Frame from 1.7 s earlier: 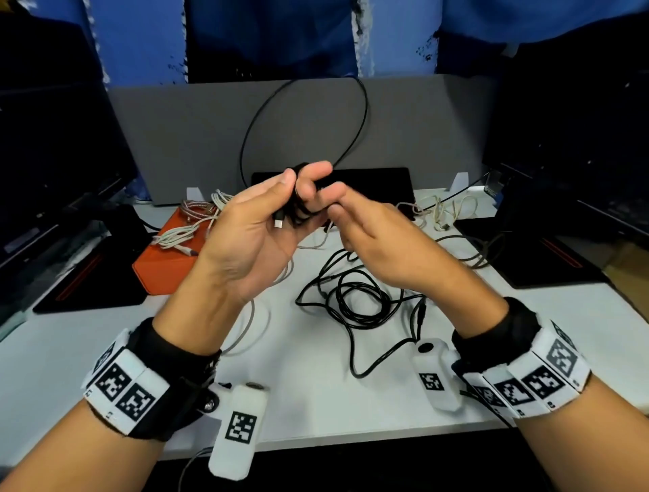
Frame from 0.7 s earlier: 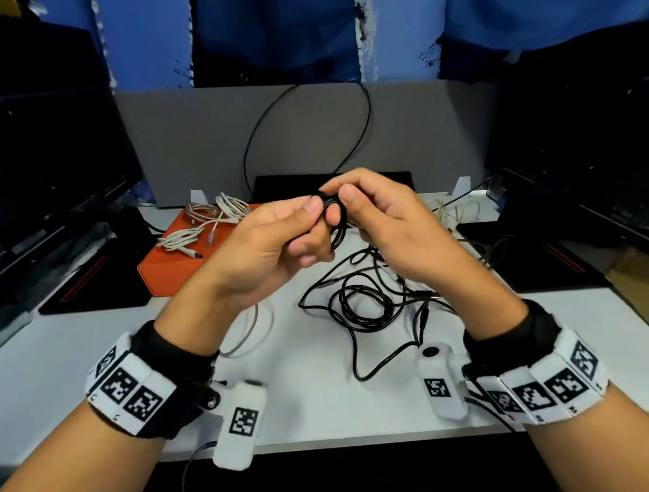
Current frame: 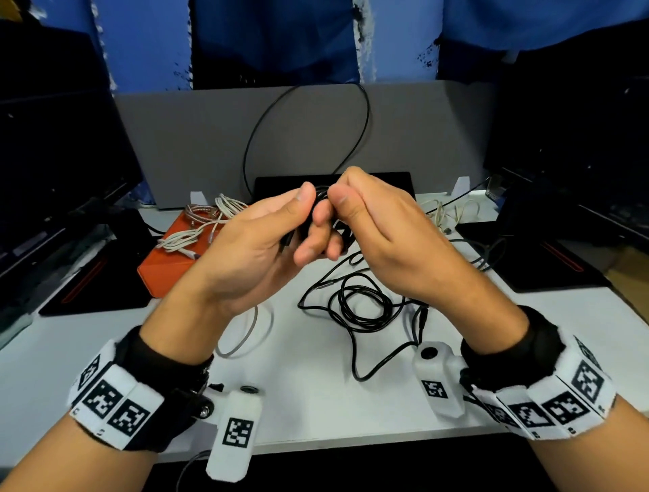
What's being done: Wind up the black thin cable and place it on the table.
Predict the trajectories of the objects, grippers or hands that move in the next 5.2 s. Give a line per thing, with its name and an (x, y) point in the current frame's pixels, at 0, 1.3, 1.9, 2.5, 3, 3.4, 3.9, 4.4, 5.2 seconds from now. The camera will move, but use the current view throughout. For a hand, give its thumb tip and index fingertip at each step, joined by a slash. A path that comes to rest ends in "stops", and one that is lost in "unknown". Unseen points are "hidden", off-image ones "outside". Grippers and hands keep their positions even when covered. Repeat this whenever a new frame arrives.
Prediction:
thin black cable: (327, 211) (334, 234) (304, 181) (315, 203) (335, 227) (343, 223) (341, 226) (346, 226) (332, 222)
left hand: (309, 187)/(323, 226) (313, 194)/(300, 239) (313, 189)/(310, 223) (287, 168)/(301, 211) (320, 193)/(333, 231) (329, 205)/(347, 210) (343, 232)/(336, 244) (329, 240)/(327, 243) (318, 214)/(315, 216)
right hand: (332, 186)/(331, 221) (364, 182)/(336, 164) (295, 263)/(322, 293) (339, 172)/(337, 201) (347, 183)/(350, 220) (347, 177)/(365, 219) (351, 172)/(367, 223) (345, 171)/(373, 218) (328, 190)/(367, 229)

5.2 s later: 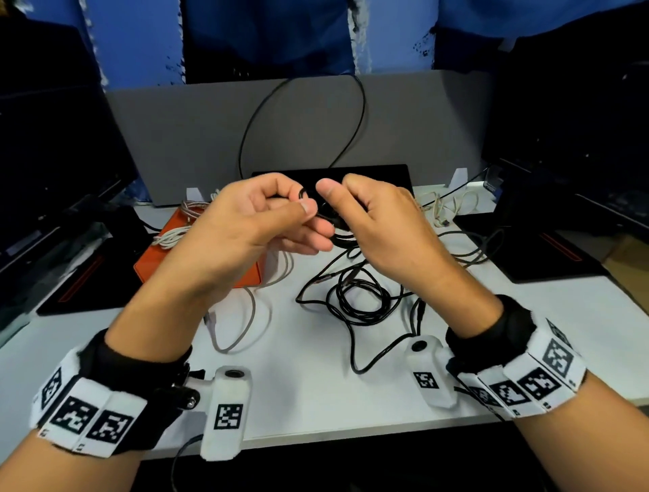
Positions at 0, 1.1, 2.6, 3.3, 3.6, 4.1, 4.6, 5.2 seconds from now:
thin black cable: (327, 215) (323, 219) (331, 199) (322, 197) (310, 187) (307, 185) (303, 196) (314, 202)
left hand: (313, 207)/(310, 209) (337, 218)/(340, 202) (301, 185)/(308, 221) (302, 186)/(302, 217) (286, 164)/(293, 200) (278, 173)/(299, 193) (296, 199)/(299, 171) (307, 203)/(310, 180)
right hand: (323, 182)/(363, 221) (318, 171)/(328, 215) (359, 170)/(355, 180) (325, 222)/(302, 204) (363, 202)/(342, 175) (341, 188)/(314, 192) (338, 192)/(315, 199) (342, 198)/(320, 205)

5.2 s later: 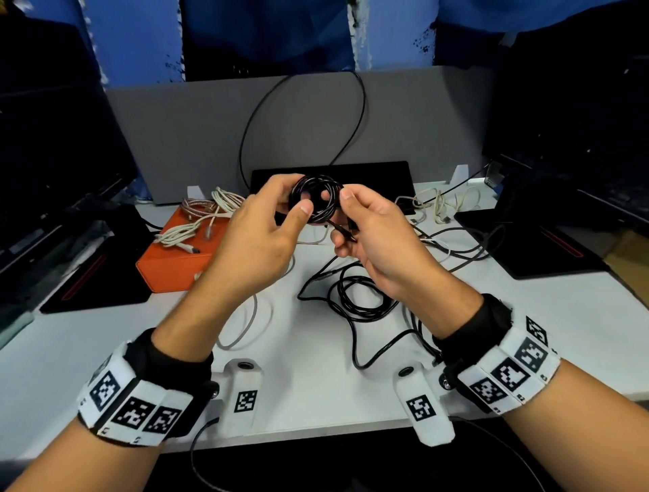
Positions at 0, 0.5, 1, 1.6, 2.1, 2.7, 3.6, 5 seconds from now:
thin black cable: (315, 199) (312, 217) (311, 208) (308, 195) (298, 205) (308, 193) (328, 187) (304, 211)
left hand: (308, 200)/(311, 177) (330, 226)/(325, 186) (307, 196)/(315, 169) (298, 185)/(309, 156) (316, 223)/(320, 166) (315, 204)/(300, 155) (316, 225)/(328, 225) (292, 194)/(304, 177)
right hand: (343, 195)/(321, 202) (329, 209)/(319, 233) (340, 190)/(330, 214) (342, 185)/(334, 211) (342, 179)/(319, 182) (326, 197)/(320, 190) (347, 184)/(342, 181) (330, 209)/(326, 210)

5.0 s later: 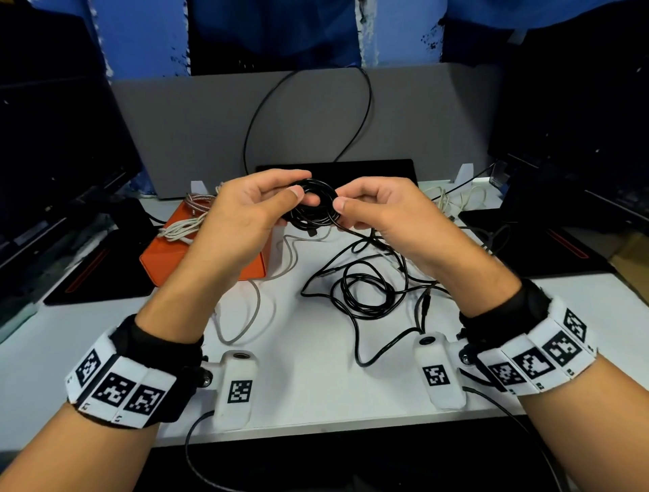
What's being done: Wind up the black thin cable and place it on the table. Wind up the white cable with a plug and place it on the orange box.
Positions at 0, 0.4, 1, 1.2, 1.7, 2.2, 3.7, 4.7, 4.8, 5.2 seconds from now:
thin black cable: (312, 205) (304, 206) (292, 208) (284, 216) (274, 229) (288, 231) stops
white cable with plug: (258, 292) (258, 292) (258, 292) (258, 292) (205, 299) (260, 315) (332, 88) (382, 109) (394, 116) (296, 198)
left hand: (298, 190)/(310, 173) (292, 192)/(302, 177) (315, 302)/(291, 301) (316, 312)/(303, 307) (309, 286)/(306, 282) (332, 295)/(311, 299) (193, 93)/(212, 87) (302, 129)/(312, 141) (287, 115)/(298, 131) (309, 115)/(313, 141)
right hand: (336, 205)/(331, 206) (324, 212)/(315, 217) (317, 193)/(318, 196) (302, 203)/(305, 209) (282, 202)/(297, 217) (323, 237)/(324, 239) (442, 81)/(439, 113) (443, 109)/(422, 107) (460, 120)/(441, 117) (330, 142)/(313, 107)

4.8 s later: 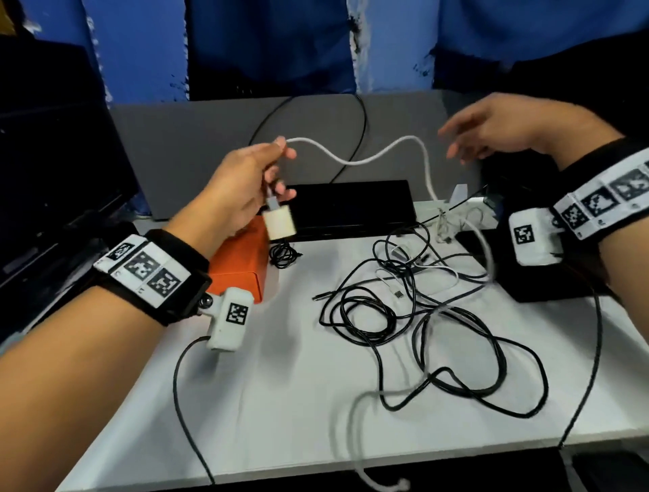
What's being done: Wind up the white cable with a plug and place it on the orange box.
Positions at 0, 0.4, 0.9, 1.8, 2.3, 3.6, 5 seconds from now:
white cable with plug: (390, 148) (291, 232) (276, 237) (297, 263) (258, 233) (268, 237) (247, 226)
left hand: (284, 143)/(295, 158) (306, 145)/(310, 171) (239, 183)/(281, 168) (303, 238)/(316, 266) (247, 187)/(279, 178) (260, 198)/(294, 190) (241, 186)/(279, 204)
right hand: (453, 147)/(435, 144) (326, 171)/(310, 137) (306, 259)/(309, 268) (336, 208)/(323, 220) (307, 296)/(303, 294) (315, 263)/(303, 268) (301, 295)/(297, 300)

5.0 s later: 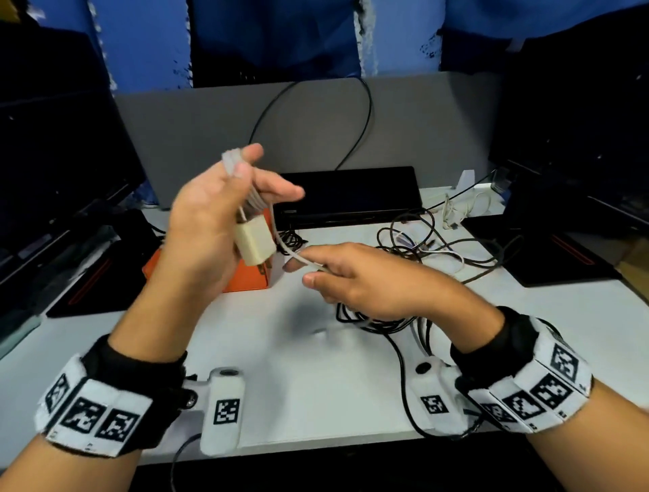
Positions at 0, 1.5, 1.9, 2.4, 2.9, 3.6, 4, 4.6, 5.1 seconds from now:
white cable with plug: (253, 208) (283, 195) (305, 237) (319, 244) (323, 238) (332, 225) (318, 223) (321, 223) (326, 228)
left hand: (247, 167)/(284, 184) (301, 214)/(305, 218) (293, 192)/(310, 225) (311, 198)/(323, 227) (328, 223)/(329, 244) (322, 276)/(328, 268) (316, 216)/(309, 208) (338, 211)/(324, 198) (331, 223)/(333, 198)
right hand: (307, 277)/(303, 282) (315, 249)/(324, 273) (316, 209)/(307, 223) (338, 190)/(325, 225) (339, 190)/(349, 219) (352, 170)/(376, 215) (336, 184)/(356, 226) (337, 182)/(323, 218) (338, 182)/(322, 219)

